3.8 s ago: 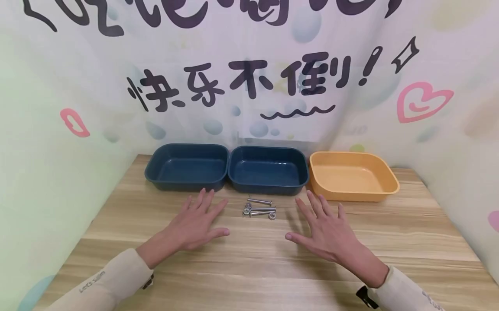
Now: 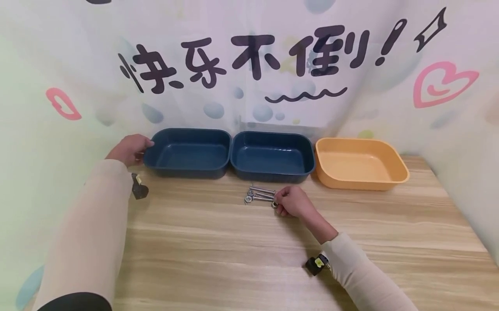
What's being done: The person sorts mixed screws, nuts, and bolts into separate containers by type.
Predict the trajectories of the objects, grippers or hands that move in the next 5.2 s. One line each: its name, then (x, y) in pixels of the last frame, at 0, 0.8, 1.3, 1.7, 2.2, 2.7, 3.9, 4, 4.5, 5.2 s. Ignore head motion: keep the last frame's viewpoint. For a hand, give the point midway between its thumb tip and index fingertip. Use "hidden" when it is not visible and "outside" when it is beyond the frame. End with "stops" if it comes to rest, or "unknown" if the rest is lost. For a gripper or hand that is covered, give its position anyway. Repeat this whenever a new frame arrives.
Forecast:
long silver bolt: (263, 190) (261, 189) (238, 168) (228, 154) (216, 152) (173, 169) stops
right hand: (274, 200) (268, 193) (244, 175) (231, 161) (218, 149) (220, 151) (245, 157) (247, 161) (257, 176) (262, 187)

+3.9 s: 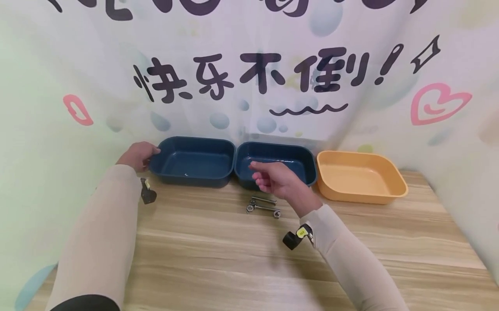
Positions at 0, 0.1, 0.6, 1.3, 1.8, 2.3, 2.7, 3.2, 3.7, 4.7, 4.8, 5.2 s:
long silver bolt: (264, 200) (264, 200) (264, 200) (262, 199) (260, 199) (260, 198) (260, 197) (257, 196) (245, 191) (209, 171) (207, 170) (200, 166)
right hand: (249, 165) (251, 169) (261, 184) (265, 196) (265, 201) (265, 201) (266, 201) (263, 199) (253, 193) (218, 172) (215, 170) (207, 167)

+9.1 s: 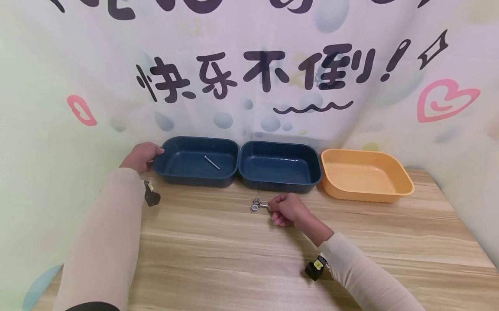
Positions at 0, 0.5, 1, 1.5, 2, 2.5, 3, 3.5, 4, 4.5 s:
long silver bolt: (265, 206) (265, 208) (265, 208) (260, 200) (238, 180) (215, 166) (208, 162) (208, 168) (209, 174) (209, 174)
left hand: (163, 151) (163, 152) (163, 152) (163, 152) (163, 152) (163, 152) (163, 152) (163, 152) (163, 152) (154, 142)
right hand: (267, 207) (267, 209) (268, 210) (264, 202) (241, 183) (218, 170) (211, 164) (214, 162) (215, 163) (231, 157)

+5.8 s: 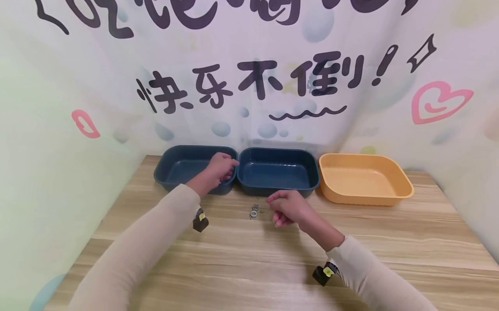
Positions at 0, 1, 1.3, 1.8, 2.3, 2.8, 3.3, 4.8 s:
silver hex nut: (280, 220) (279, 219) (278, 218) (276, 210) (268, 178) (251, 182) stops
right hand: (267, 204) (275, 221) (275, 221) (273, 213) (266, 180) (265, 170) (263, 175) (254, 207)

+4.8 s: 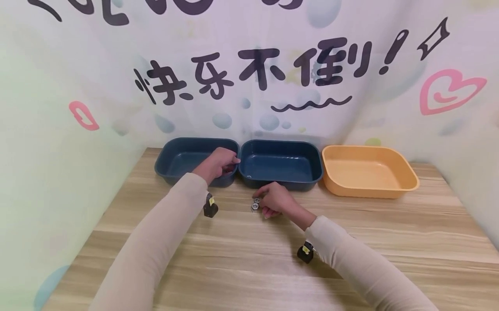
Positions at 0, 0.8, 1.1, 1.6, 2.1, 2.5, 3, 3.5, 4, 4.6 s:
silver hex nut: (257, 201) (256, 196) (255, 187) (267, 162) (276, 166) (283, 169) (291, 172) stops
right hand: (256, 201) (254, 197) (254, 189) (265, 163) (269, 162) (263, 172) (256, 186) (251, 204) stops

